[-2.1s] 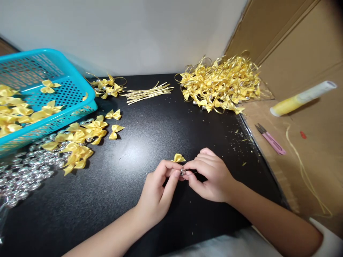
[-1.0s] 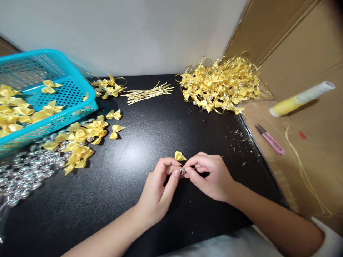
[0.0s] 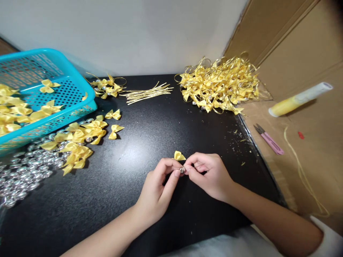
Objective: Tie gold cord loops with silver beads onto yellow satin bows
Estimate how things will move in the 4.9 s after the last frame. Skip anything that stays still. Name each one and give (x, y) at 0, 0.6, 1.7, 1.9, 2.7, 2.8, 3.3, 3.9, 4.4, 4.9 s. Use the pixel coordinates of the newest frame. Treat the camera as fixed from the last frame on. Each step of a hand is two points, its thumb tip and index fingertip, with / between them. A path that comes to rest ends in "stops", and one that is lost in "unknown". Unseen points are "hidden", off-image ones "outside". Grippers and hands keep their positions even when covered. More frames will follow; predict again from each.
yellow satin bow: (179, 156) (179, 156) (179, 156) (179, 156) (179, 156) (179, 156) (179, 156) (175, 162) (174, 164) (171, 163)
silver bead: (182, 170) (181, 169) (181, 168) (184, 171) (185, 160) (182, 161) (177, 162) (171, 162) (171, 166) hidden
gold cord: (185, 169) (185, 169) (187, 171) (188, 172) (166, 161) (162, 160) (173, 161) (186, 163) (188, 162) (188, 161)
left hand: (178, 172)/(181, 172) (175, 169)/(180, 171) (180, 174)/(178, 166) (184, 177)/(184, 171) (146, 164)/(150, 168) (137, 163)/(143, 167) (175, 166)/(180, 169) (171, 165)/(173, 159) (170, 164)/(171, 165) (165, 158)/(170, 161)
right hand: (186, 167)/(185, 174) (185, 167)/(185, 173) (193, 165)/(195, 166) (192, 168)/(192, 170) (181, 163)/(179, 158) (180, 164)/(177, 159) (182, 176)/(178, 169) (199, 164)/(197, 164) (207, 154)/(202, 152) (209, 155)/(209, 154)

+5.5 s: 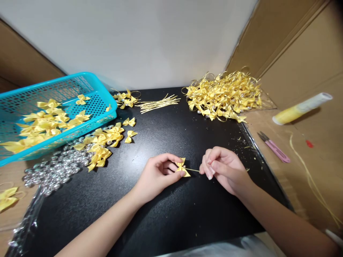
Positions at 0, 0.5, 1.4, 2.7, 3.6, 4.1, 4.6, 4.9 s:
silver bead: hidden (180, 164) (180, 165) (187, 168) stops
gold cord: (193, 170) (193, 167) (190, 169) (189, 172) (187, 169) (185, 168) (186, 169) (185, 172)
left hand: (185, 174)/(182, 166) (181, 168)/(181, 155) (182, 170)/(176, 171) (183, 166)/(179, 168) (182, 167)/(180, 170) (180, 168)/(182, 172) stops
right hand: (209, 165)/(211, 167) (212, 161)/(212, 161) (204, 168)/(206, 170) (190, 168)/(201, 178) (189, 168)/(197, 179) (189, 169)/(196, 178) (187, 170)/(194, 170) (184, 180)/(185, 159)

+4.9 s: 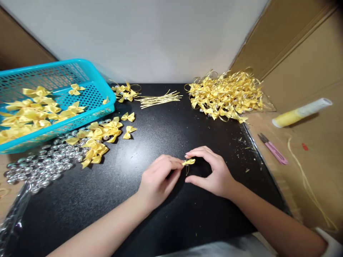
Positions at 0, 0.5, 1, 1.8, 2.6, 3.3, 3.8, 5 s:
right hand: (185, 179)/(188, 158) (188, 175)/(193, 175) (195, 167)/(202, 178) (196, 166)/(202, 177) (195, 168)/(201, 178) (193, 168)/(192, 177) (190, 165)/(186, 171) (189, 166)/(186, 170)

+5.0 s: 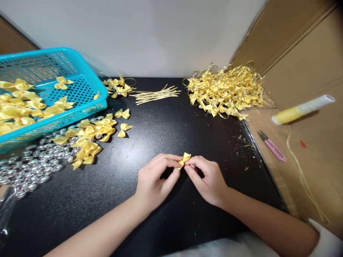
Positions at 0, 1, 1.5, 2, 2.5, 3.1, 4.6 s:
right hand: (187, 166)/(184, 170) (193, 164)/(201, 176) (192, 166)/(203, 177) (192, 167)/(203, 177) (192, 167)/(202, 178) (190, 168)/(192, 180) (188, 172)/(190, 171)

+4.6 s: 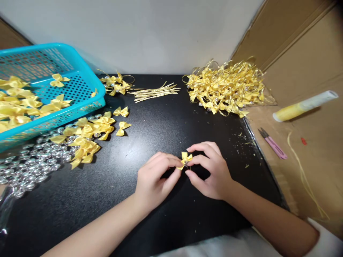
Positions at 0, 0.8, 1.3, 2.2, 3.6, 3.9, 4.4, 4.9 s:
right hand: (187, 170)/(190, 169) (193, 164)/(196, 175) (192, 165)/(197, 177) (192, 164)/(197, 176) (189, 162)/(186, 171) (189, 164)/(186, 172) (193, 165)/(204, 177) (191, 165)/(201, 179)

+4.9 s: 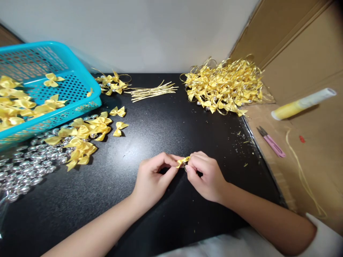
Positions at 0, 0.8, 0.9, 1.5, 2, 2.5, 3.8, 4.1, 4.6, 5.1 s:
gold cord: (185, 168) (183, 169) (183, 169) (181, 170) hidden hidden hidden (193, 159) (196, 153) (200, 145)
left hand: (179, 165)/(178, 171) (178, 167)/(178, 173) (178, 167)/(178, 174) (176, 167)/(176, 173) (179, 170)/(182, 175) (179, 170)/(183, 177) (179, 169)/(182, 174) (178, 167)/(179, 174) (179, 163)/(182, 163) (183, 165)/(183, 166)
right hand: (189, 165)/(199, 178) (188, 165)/(192, 179) (187, 165)/(192, 179) (183, 164)/(181, 171) (184, 163)/(181, 172) (185, 165)/(181, 174) (185, 161)/(181, 166) (195, 155)/(195, 161) (208, 138)/(209, 141) (218, 136)/(217, 133)

